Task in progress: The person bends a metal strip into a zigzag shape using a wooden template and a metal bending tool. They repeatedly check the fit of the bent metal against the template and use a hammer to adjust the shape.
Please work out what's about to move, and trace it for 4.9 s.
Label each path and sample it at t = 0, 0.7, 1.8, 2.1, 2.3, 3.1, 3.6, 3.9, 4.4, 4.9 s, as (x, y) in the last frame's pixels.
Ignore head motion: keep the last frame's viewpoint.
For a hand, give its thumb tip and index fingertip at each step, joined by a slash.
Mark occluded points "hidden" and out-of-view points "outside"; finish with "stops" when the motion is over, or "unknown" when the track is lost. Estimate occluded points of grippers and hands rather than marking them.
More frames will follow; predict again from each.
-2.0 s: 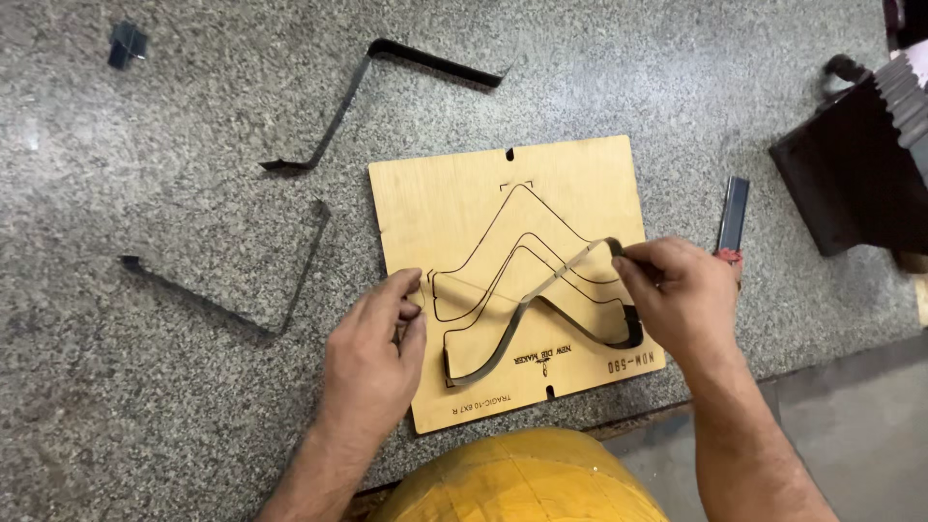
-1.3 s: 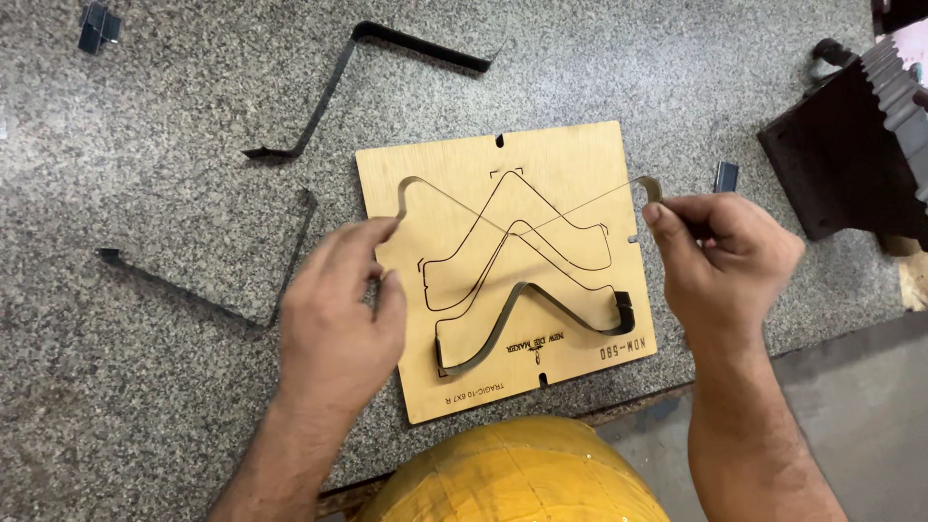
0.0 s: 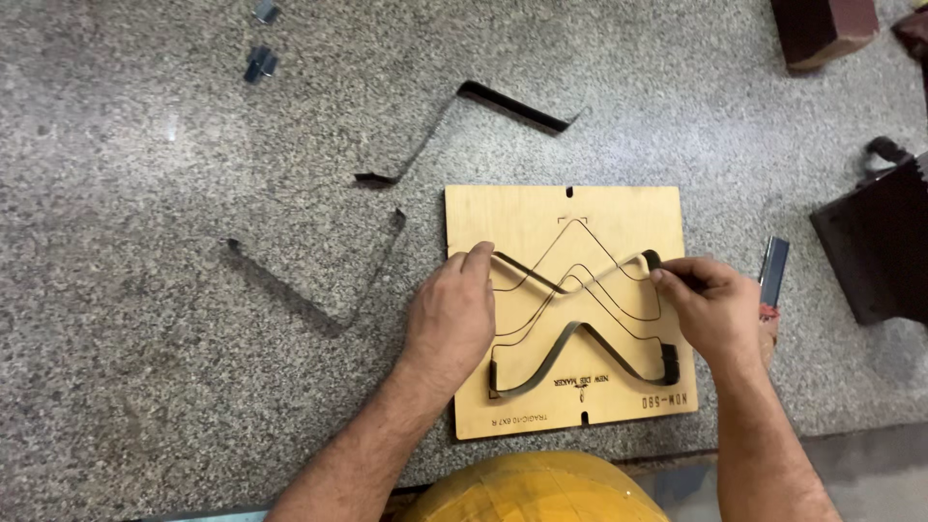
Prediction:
zigzag metal strip with rounded ends: (563, 290) (559, 283) (287, 327) stops
zigzag metal strip with rounded ends: (577, 323) (577, 323) (577, 323) (577, 323) (577, 323) (577, 323) (565, 313) (571, 330) (710, 236) (714, 207)
V-shaped metal strip: (342, 328) (352, 319) (527, 240) (490, 236) (499, 226) (566, 257) (556, 257) (556, 257) (556, 257) (549, 286)
left hand: (491, 280)/(483, 244) (357, 335)/(347, 304) (500, 259)/(511, 259) (533, 243)/(493, 202) (524, 229)/(511, 211) (572, 259)/(565, 243) (482, 355)/(462, 332) (495, 400)/(470, 389) (524, 362)/(501, 343) (542, 360)/(542, 336)
right hand: (657, 276)/(662, 270) (659, 269)/(669, 264) (739, 340)/(736, 332) (729, 358)/(727, 350) (724, 349)/(722, 341) (658, 350)/(659, 338) (658, 360)/(662, 352) (667, 379)/(673, 368) (787, 323)/(778, 316) (732, 334)/(728, 322)

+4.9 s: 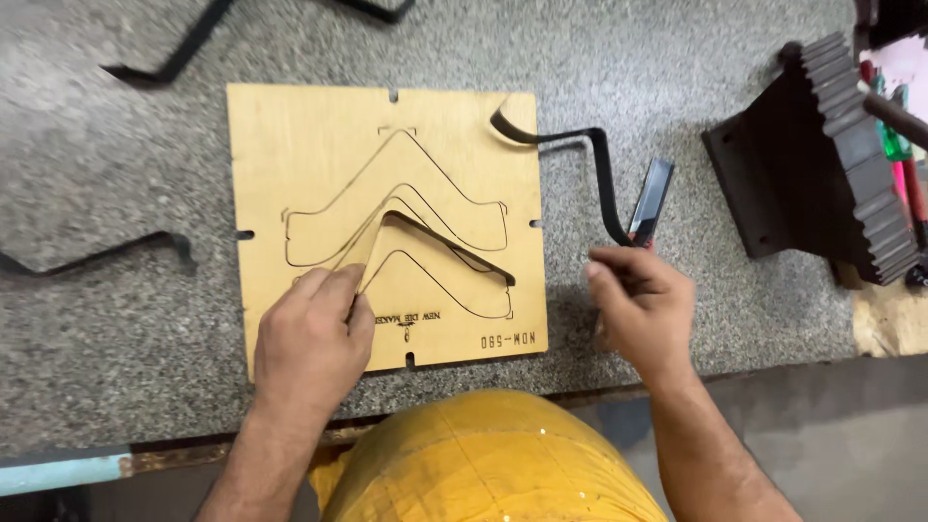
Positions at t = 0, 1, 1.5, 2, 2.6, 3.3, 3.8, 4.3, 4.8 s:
V-shaped metal strip: (389, 216) (484, 264) (479, 263) (479, 263) (480, 264) (374, 264) (386, 246) (489, 185) (414, 197)
left hand: (359, 296)/(358, 270) (447, 257)/(459, 250) (441, 260)/(456, 256) (436, 261)/(449, 263) (443, 263)/(453, 264) (367, 333)/(357, 306) (381, 327)/(356, 279) (355, 310)/(328, 271) (268, 324)/(243, 297)
right hand: (595, 269)/(595, 256) (503, 273)/(500, 250) (524, 287)/(524, 256) (522, 288)/(524, 258) (502, 277)/(503, 244) (492, 274)/(486, 256) (489, 285)/(481, 270) (541, 281)/(545, 269) (485, 291)/(487, 280)

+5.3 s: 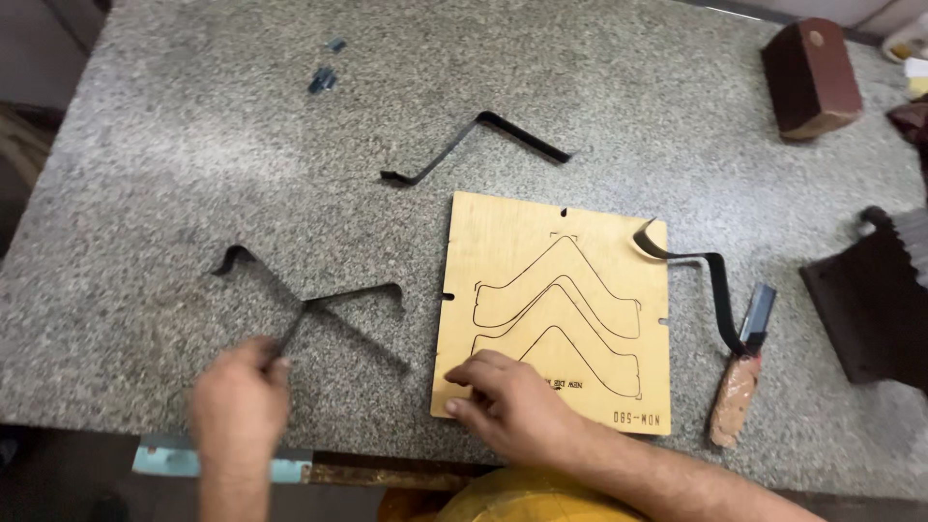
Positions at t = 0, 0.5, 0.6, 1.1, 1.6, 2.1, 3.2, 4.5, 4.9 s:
V-shaped metal strip: (307, 306) (271, 296) stops
bent metal strip with hooked ends: (484, 117) (488, 108) (484, 114) (576, 297) (557, 325) (553, 332) (598, 310) (640, 292) (636, 282)
wooden template board: (555, 310) (555, 310) (555, 310) (555, 310) (555, 310) (555, 310) (533, 313) (528, 293) (528, 293)
left hand: (289, 360)/(272, 344) (425, 175)/(427, 154) (420, 166)/(423, 155) (475, 315)/(495, 312) (439, 305)/(442, 263) (464, 311)/(462, 271) (574, 487)/(582, 444) (538, 376)/(533, 373) (540, 372)/(537, 369)
right hand: (458, 404)/(457, 384) (582, 379)/(586, 369) (597, 386)/(601, 378) (586, 323)/(601, 293) (567, 343)/(568, 325) (568, 344)/(559, 328) (633, 310)/(594, 272) (587, 393)/(573, 372) (573, 380)/(571, 362)

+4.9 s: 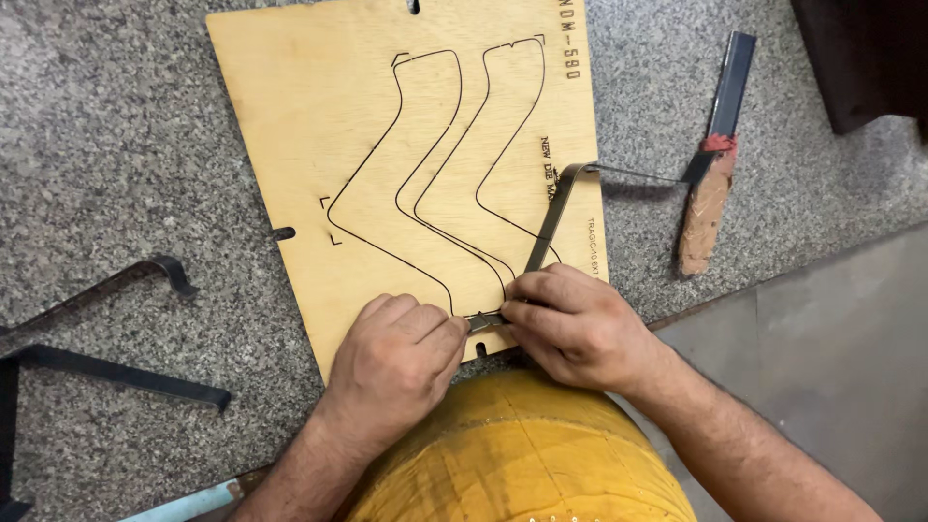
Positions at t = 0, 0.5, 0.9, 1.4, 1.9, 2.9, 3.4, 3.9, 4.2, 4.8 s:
bent metal strip with hooked ends: (577, 170) (580, 164) (575, 160) (577, 163) (584, 172) (864, 346) outside outside outside outside
flat steel blade tool with wrapped handle: (718, 148) (718, 148) (718, 148) (718, 148) (718, 148) (718, 148) (718, 148) (680, 195) (675, 196) outside
left hand: (465, 337)/(459, 336) (464, 329)/(460, 320) (466, 324)/(457, 324) (463, 330)/(458, 325) (468, 329)/(462, 327) (808, 348)/(796, 316) (726, 261)/(691, 230) (677, 252)/(623, 231) (670, 251)/(624, 242) (925, 246)/(887, 223)
right hand: (511, 325)/(504, 309) (510, 325)/(501, 300) (509, 322)/(501, 300) (506, 325)/(502, 305) (509, 331)/(503, 312) (885, 327)/(872, 318) outside outside outside outside

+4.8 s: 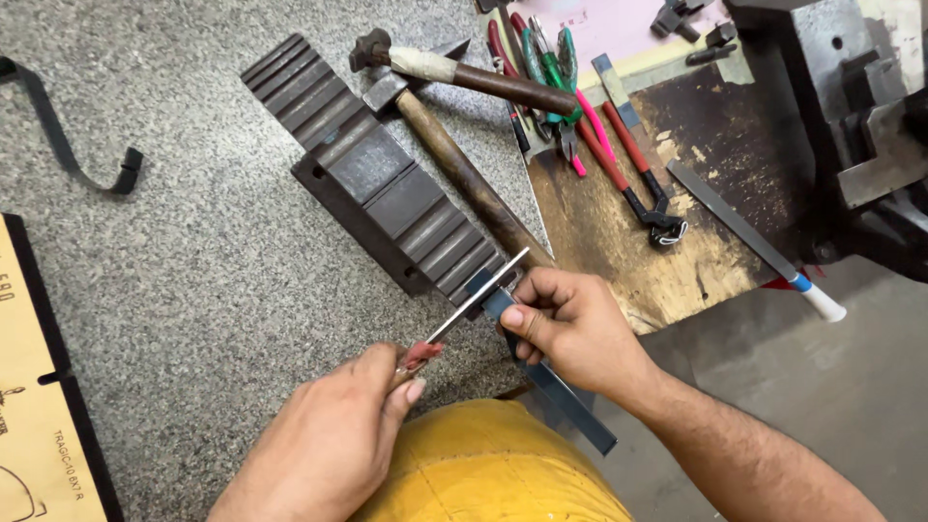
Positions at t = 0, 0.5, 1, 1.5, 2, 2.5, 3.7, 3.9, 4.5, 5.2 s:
bent metal strip with hooked ends: (539, 374) (531, 362) (537, 371) (523, 362) (521, 381) (525, 386) (544, 323) (556, 343) (572, 378) (555, 389)
flat steel blade tool with wrapped handle: (420, 354) (430, 361) (431, 367) (422, 354) (424, 364) (424, 368) (303, 402) (337, 397) (362, 385) (379, 379)
small hammer with white-taped handle: (457, 74) (457, 74) (461, 59) (707, 348) (800, 353) (649, 340) (612, 255) stops
left hand: (424, 376)/(417, 349) (406, 385)/(390, 386) (415, 382)/(390, 393) (393, 382)/(390, 378) (405, 379)/(391, 385) (393, 396)/(393, 389) (320, 427)/(305, 395) (352, 420)/(338, 391) (372, 421)/(358, 396) (383, 420)/(368, 403)
right hand: (505, 314)/(516, 321) (541, 253)/(547, 251) (499, 97)/(511, 95) (678, 386)/(684, 325) (690, 414)/(697, 365) (684, 431)/(690, 389) (562, 353)/(542, 296) (565, 365)/(550, 300) (534, 352)/(515, 343) (520, 356)/(510, 357)

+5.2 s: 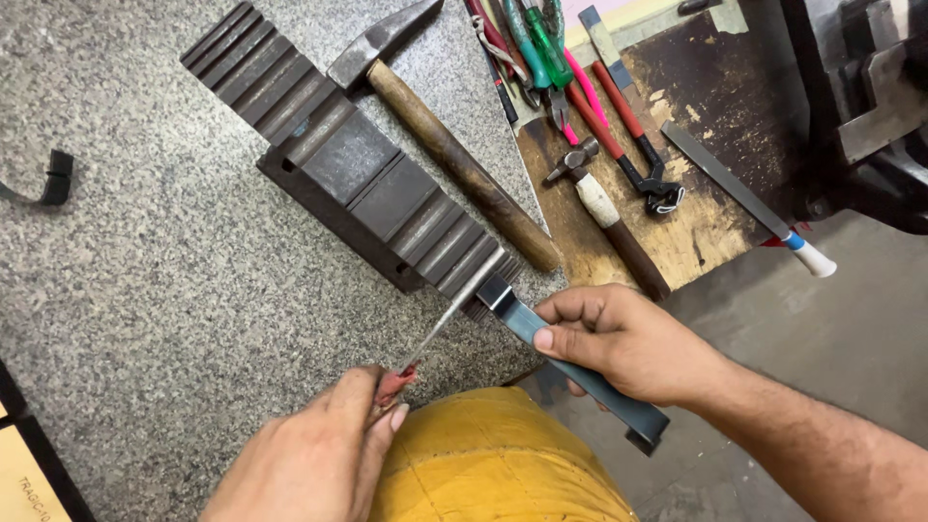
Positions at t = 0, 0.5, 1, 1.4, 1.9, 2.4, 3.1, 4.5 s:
bent metal strip with hooked ends: (574, 368) (573, 365) (617, 348) (649, 338) (646, 341) (700, 360) (612, 356) (543, 345)
flat steel blade tool with wrapped handle: (396, 381) (385, 382) (274, 334) (254, 320) (270, 241) (270, 241) (270, 241) (304, 459)
large wooden-handled hammer: (445, 146) (445, 146) (445, 146) (445, 146) (445, 146) (486, 126) (446, 92) (446, 92)
grooved metal bending block: (354, 164) (354, 164) (354, 164) (354, 164) (354, 164) (423, 158) (352, 154) (305, 180)
left hand: (396, 411)/(377, 393) (386, 419)/(363, 392) (319, 354)/(319, 335) (312, 345)/(294, 341) (266, 336)/(137, 288) (502, 229)/(459, 147) (369, 64)/(233, 34) (338, 477)/(314, 438)
right hand: (537, 338)/(524, 336) (534, 334)/(525, 339) (585, 312)/(568, 313) (620, 293)/(603, 295) (626, 301)/(607, 305) (676, 313)/(653, 311) (588, 329)/(565, 328) (507, 322)/(504, 331)

